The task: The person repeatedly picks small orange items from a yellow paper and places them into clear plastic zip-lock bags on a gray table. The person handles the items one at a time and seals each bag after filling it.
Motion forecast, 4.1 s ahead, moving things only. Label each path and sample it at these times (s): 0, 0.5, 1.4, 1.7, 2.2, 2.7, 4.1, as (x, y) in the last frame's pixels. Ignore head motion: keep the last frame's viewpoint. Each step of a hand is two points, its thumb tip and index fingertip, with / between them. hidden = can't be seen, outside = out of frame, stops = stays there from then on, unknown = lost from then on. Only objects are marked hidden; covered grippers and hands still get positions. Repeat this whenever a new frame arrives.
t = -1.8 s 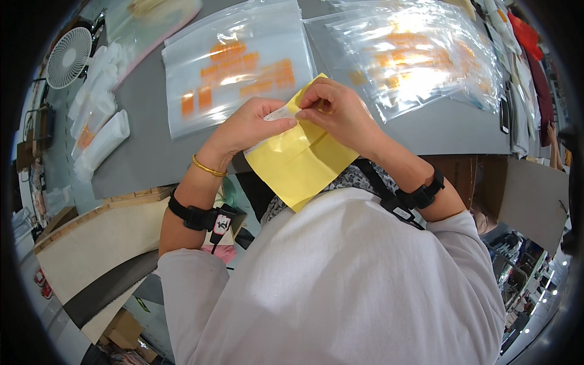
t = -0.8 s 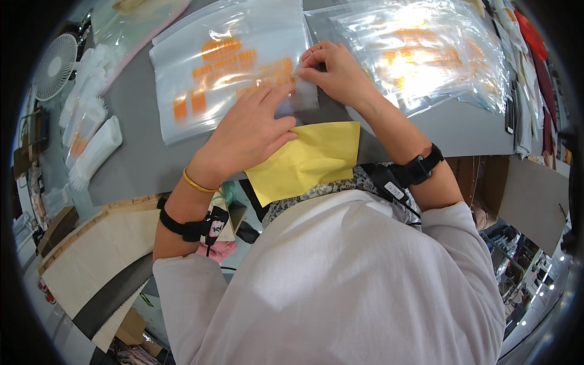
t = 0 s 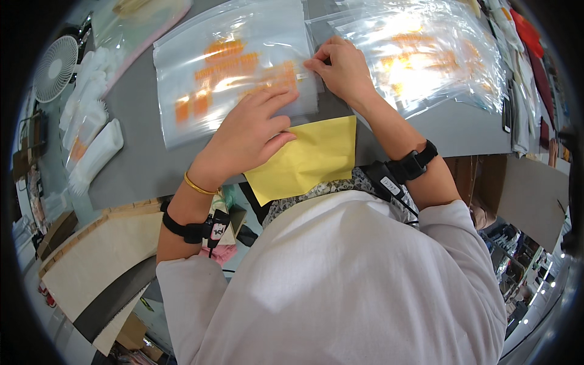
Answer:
yellow label backing sheet: (306, 159) (306, 153) (313, 151) (313, 160) (309, 173) (309, 169) (320, 148)
clear zip bag with orange print: (234, 71) (403, 59) (402, 55) (402, 55) (402, 55) (402, 55) hidden
small white sticker: hidden hidden (311, 91) (292, 74) (290, 88) (292, 90) hidden
left hand: (290, 138)/(278, 130) (291, 132)/(271, 127) (281, 137)/(278, 127) (281, 139)/(277, 133) (280, 142)/(276, 137) (281, 144)/(278, 137) (298, 123)/(301, 116)
right hand: (305, 61)/(318, 61) (417, 23)/(425, 18) (313, 93)/(314, 91) (299, 73)/(301, 73) (297, 83)/(302, 77) (304, 84)/(323, 71) (314, 109)/(318, 97)

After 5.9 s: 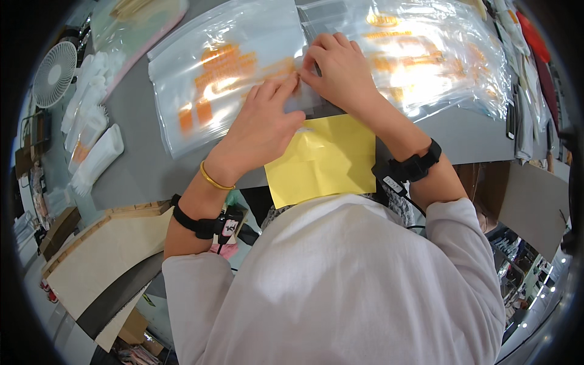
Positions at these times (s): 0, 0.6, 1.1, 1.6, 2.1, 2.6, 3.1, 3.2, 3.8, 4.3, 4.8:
yellow label backing sheet: (321, 162) (321, 161) (331, 137) (330, 153) (304, 149) (303, 163) (304, 165) (304, 165) (301, 154) (333, 146) (325, 157)
clear zip bag with orange print: (228, 77) (232, 75) (406, 57) (406, 57) (406, 57) (406, 57) (406, 57) (406, 57) hidden hidden hidden
clear zip bag with orange print: hidden hidden (230, 79) (230, 79) (230, 79) (230, 79) (230, 79) (230, 79) (387, 62) (413, 60) (413, 60)
small white sticker: hidden hidden hidden (308, 109) (320, 97) (299, 89) (299, 90) (299, 89) hidden hidden hidden
left hand: (293, 126)/(290, 122) (287, 137)/(284, 132) (296, 111)/(291, 117) (306, 124)/(313, 109) (271, 128)/(277, 115) (282, 132)/(290, 123) (284, 133)/(291, 126) (284, 133)/(290, 126) (272, 127)/(275, 125) (297, 126)/(308, 110) (298, 129)/(308, 114)
right hand: (304, 69)/(313, 63) (314, 51)/(323, 51) (353, 92)/(355, 79) (319, 116)/(324, 102) (320, 99)/(327, 95) (305, 86)/(311, 87) (309, 74)/(326, 70) (304, 64)/(322, 59) (414, 23)/(420, 21) (312, 117)/(314, 109) (311, 122)/(310, 116)

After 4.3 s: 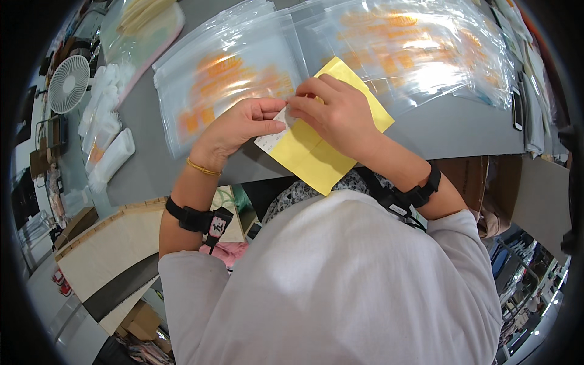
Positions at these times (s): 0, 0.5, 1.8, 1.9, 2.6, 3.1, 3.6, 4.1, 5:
yellow label backing sheet: (319, 141) (314, 153) (314, 155) (313, 155) (307, 150) (308, 152) (311, 156) (318, 154) (304, 157)
clear zip bag with orange print: (228, 86) (228, 86) (228, 86) (228, 86) (390, 57) (383, 49) (383, 49) (383, 49) hidden
clear zip bag with orange print: hidden hidden hidden hidden (228, 84) (228, 84) (228, 84) (228, 84) (355, 47)
small white sticker: (288, 111) (289, 117) (305, 87) (305, 87) hidden hidden hidden hidden hidden
small white sticker: hidden hidden hidden hidden hidden (291, 115) (306, 112) (306, 89) hidden
left hand: (283, 124)/(296, 109) (286, 127)/(298, 113) (284, 126)/(291, 119) (283, 126)/(289, 119) (271, 124)/(270, 122) (288, 130)/(295, 116) (288, 125)/(292, 123) (289, 122)/(293, 115) (278, 139)/(276, 139)
right hand: (297, 115)/(297, 107) (297, 120)/(295, 114) (302, 62)/(318, 57) (300, 59)/(316, 56) (417, 14)/(424, 11) (297, 117)/(303, 108) (315, 109)/(321, 105) (312, 84)/(318, 84) (366, 10)/(374, 11)

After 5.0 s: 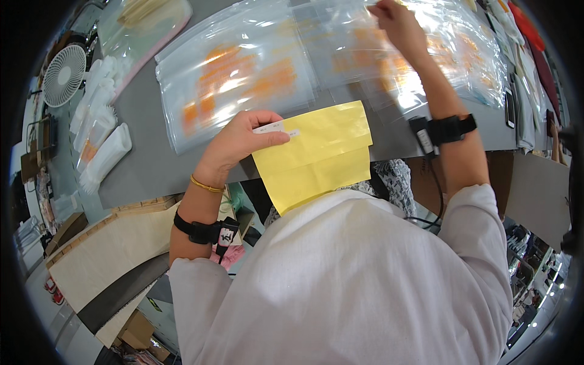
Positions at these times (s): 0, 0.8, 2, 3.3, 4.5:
yellow label backing sheet: (315, 153) (323, 144) (321, 148) (321, 157) (320, 146)
clear zip bag with orange print: (360, 47) (392, 54) (392, 54) hidden hidden
small white sticker: (293, 133) (312, 109) (299, 78) hidden hidden
small white sticker: hidden hidden hidden (292, 115) (293, 80)
left hand: (289, 134)/(286, 135) (303, 108)/(308, 113) (293, 115)/(289, 110) (290, 118)/(300, 119) (287, 111)/(292, 102)
right hand: (373, 13)/(380, 14) (316, 113)/(322, 109) (302, 67)/(317, 59) (304, 121)/(301, 114) (298, 76)/(305, 68)

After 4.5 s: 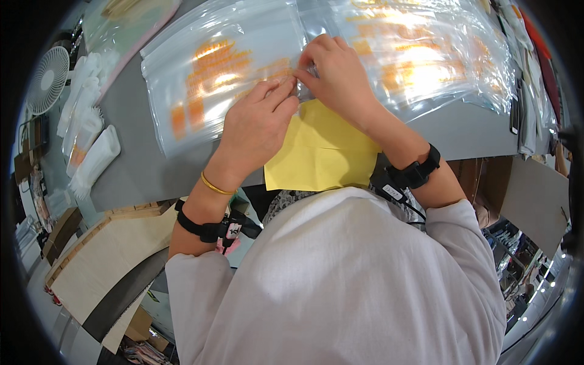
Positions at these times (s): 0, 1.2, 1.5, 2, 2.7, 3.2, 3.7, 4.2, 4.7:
yellow label backing sheet: (322, 149) (322, 150) (322, 150) (322, 146) (320, 138) (333, 134) (308, 143) (305, 154) (316, 146)
clear zip bag with orange print: (223, 73) (223, 73) (223, 73) (223, 73) (223, 73) (223, 73) (223, 73) (227, 66) (399, 48)
smartphone: (515, 116) (515, 116) (515, 116) (515, 116) (502, 104) (518, 109) (516, 115) stops
left hand: (288, 110)/(293, 101) (288, 113)/(293, 105) (288, 113)/(295, 106) (274, 110)/(278, 103) (271, 106)/(273, 108) (299, 89)/(299, 91) (265, 113)/(261, 112) (269, 126)/(267, 122) (284, 99)/(285, 102)
right hand: (299, 69)/(307, 61) (304, 73)/(307, 73) (305, 73)/(309, 71) (348, 46)/(355, 42) (489, 96)/(501, 97) (492, 94)/(507, 96) (318, 78)/(324, 66) (292, 17)/(301, 17) (421, 2)/outside

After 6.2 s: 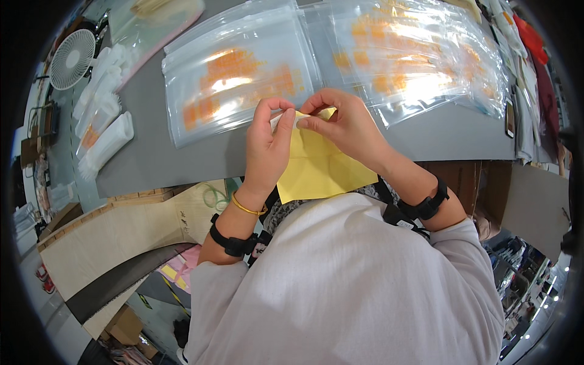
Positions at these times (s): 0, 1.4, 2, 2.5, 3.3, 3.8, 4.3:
yellow label backing sheet: (321, 160) (326, 151) (326, 154) (326, 155) (324, 146) (311, 162) (308, 163)
clear zip bag with orange print: (237, 78) (237, 78) (237, 78) (243, 77) (394, 59) stops
small white sticker: (298, 117) (309, 83) (308, 88) (313, 80) hidden hidden hidden
small white sticker: hidden hidden hidden hidden (301, 102) (291, 108) (288, 111)
left hand: (291, 110)/(289, 106) (294, 117)/(290, 112) (293, 122)/(296, 114) (292, 127)/(289, 121) (293, 87)/(288, 88) (284, 96)/(278, 102) (279, 101)/(274, 105)
right hand: (303, 119)/(307, 113) (315, 81)/(318, 81) (311, 86)/(320, 82) (308, 63)/(317, 64) (312, 105)/(321, 98) (300, 113)/(306, 109) (304, 125)/(302, 120)

